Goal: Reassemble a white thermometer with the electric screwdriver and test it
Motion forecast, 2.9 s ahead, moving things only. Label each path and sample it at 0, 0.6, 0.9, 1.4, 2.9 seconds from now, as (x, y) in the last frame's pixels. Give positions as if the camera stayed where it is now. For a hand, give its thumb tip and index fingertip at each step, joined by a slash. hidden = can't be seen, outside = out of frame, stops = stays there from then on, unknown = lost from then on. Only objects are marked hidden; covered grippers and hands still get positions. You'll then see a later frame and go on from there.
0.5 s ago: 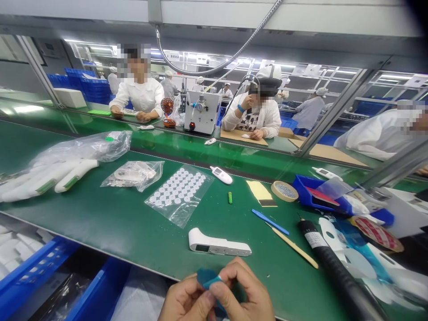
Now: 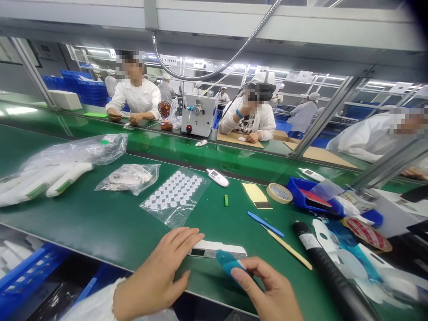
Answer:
white thermometer with display: (216, 250) (215, 236) (211, 236) (207, 239) (208, 239)
blue film-covered faceplate: (232, 266) (240, 247) (229, 242) (212, 240) (210, 238)
left hand: (189, 270)/(204, 237) (201, 239)/(210, 230) (205, 248)/(211, 230) (205, 250)/(211, 230) (204, 251)/(211, 227)
right hand: (231, 267)/(233, 278) (239, 239)/(236, 239) (228, 229)/(226, 234) (210, 229)/(210, 234) (208, 228)/(208, 231)

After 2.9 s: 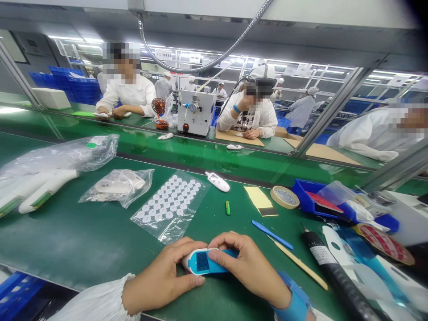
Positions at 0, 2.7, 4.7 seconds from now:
left hand: (204, 280)/(212, 247) (202, 264)/(207, 245) unknown
right hand: (208, 250)/(208, 252) (218, 252)/(217, 248) (309, 271)/(296, 258)

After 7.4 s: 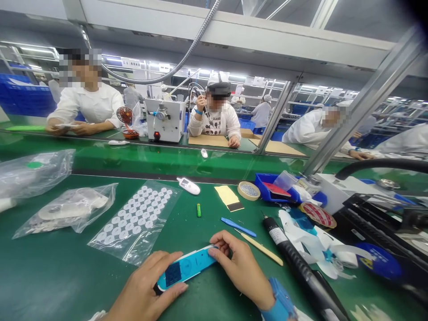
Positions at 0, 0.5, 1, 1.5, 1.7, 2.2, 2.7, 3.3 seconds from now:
right hand: (211, 248)/(211, 247) (211, 247)/(211, 248) (212, 246)/(211, 247) (212, 247)/(212, 247) (212, 246)/(211, 245) (212, 246)/(212, 245) (213, 244)/(212, 242) (200, 243)/(202, 250)

